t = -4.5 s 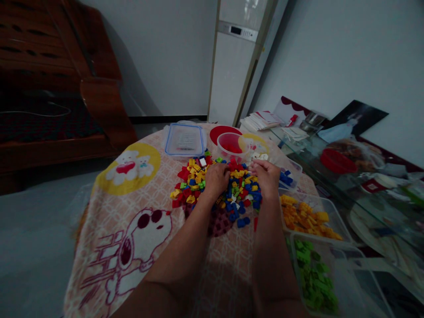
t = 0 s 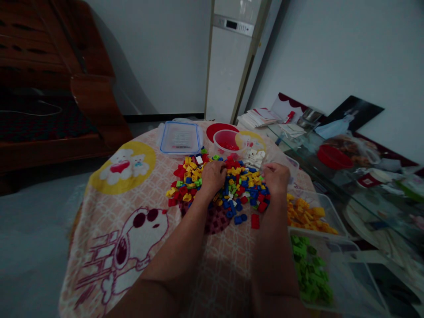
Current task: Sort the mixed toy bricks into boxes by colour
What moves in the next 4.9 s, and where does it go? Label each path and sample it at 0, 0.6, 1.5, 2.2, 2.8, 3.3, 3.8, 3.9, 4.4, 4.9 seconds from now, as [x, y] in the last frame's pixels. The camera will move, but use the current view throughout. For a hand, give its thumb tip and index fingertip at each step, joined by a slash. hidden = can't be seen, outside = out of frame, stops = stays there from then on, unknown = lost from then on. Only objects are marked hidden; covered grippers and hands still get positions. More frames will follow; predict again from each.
right hand: [265, 169]/[262, 167] [248, 181]/[246, 181] [273, 168]/[273, 164] [243, 186]/[244, 187] unknown

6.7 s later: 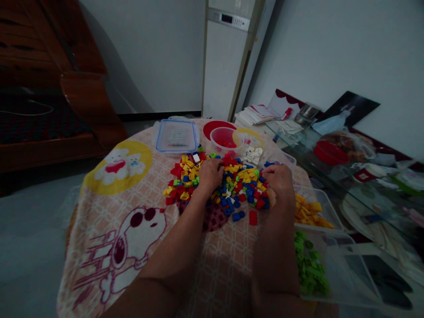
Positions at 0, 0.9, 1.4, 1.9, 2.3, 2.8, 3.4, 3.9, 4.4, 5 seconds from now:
left hand: [221, 167]/[224, 164] [221, 167]/[224, 164] [221, 167]/[223, 165] [221, 167]/[224, 165] [221, 167]/[224, 164] [221, 167]/[224, 164] [263, 192]/[268, 191] [270, 208]/[271, 203] [265, 198]/[265, 199] [242, 172]/[245, 170]
right hand: [266, 175]/[261, 174] [266, 179]/[260, 181] [263, 178]/[258, 178] [275, 168]/[272, 164] [257, 183]/[254, 184] [258, 183]/[253, 182] [294, 165]/[295, 157] [292, 162]/[292, 154] [289, 161]/[284, 155] [261, 173]/[258, 176]

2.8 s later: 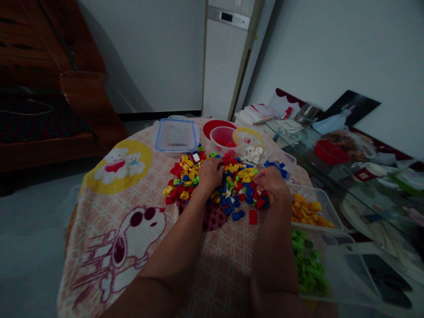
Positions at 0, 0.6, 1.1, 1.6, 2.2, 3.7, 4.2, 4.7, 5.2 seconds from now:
left hand: [221, 167]/[223, 164] [263, 192]/[268, 190] [270, 207]/[271, 202] [265, 198]/[265, 198] [242, 172]/[245, 170] [228, 158]/[230, 154] [218, 163]/[220, 160] stops
right hand: [258, 182]/[253, 182] [294, 164]/[295, 156] [292, 162]/[292, 154] [289, 160]/[284, 155] [261, 172]/[258, 175] [258, 164]/[259, 159] [250, 171]/[248, 173] [242, 179]/[242, 180] [248, 176]/[247, 178]

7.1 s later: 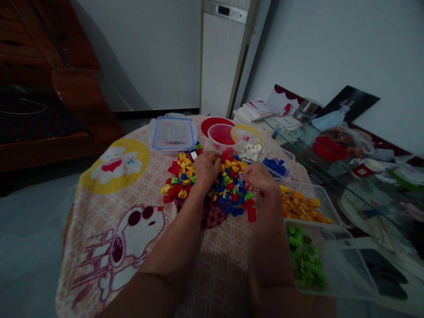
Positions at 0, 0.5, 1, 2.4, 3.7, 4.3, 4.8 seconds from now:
small blue toy brick: hidden hidden hidden [232, 161] [268, 155] hidden hidden
left hand: [217, 160]/[220, 157] [228, 173]/[228, 171] [229, 176]/[231, 175] [231, 160]/[231, 163] [215, 162]/[217, 160] stops
right hand: [242, 179]/[244, 181] [277, 160]/[281, 154] [265, 158]/[269, 151] [231, 170]/[229, 164] [265, 158]/[269, 154] [230, 188]/[242, 186] [248, 175]/[248, 177]

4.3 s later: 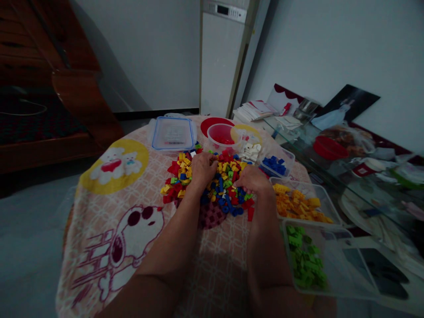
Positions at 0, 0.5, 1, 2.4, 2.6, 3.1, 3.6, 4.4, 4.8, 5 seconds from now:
left hand: [215, 162]/[216, 161] [215, 162]/[217, 160] [215, 162]/[217, 160] [243, 224]/[249, 208] [243, 204]/[248, 193] [212, 158]/[216, 153] [199, 162]/[203, 158] [202, 163]/[205, 162] stops
right hand: [230, 188]/[242, 186] [247, 174]/[247, 177] unknown

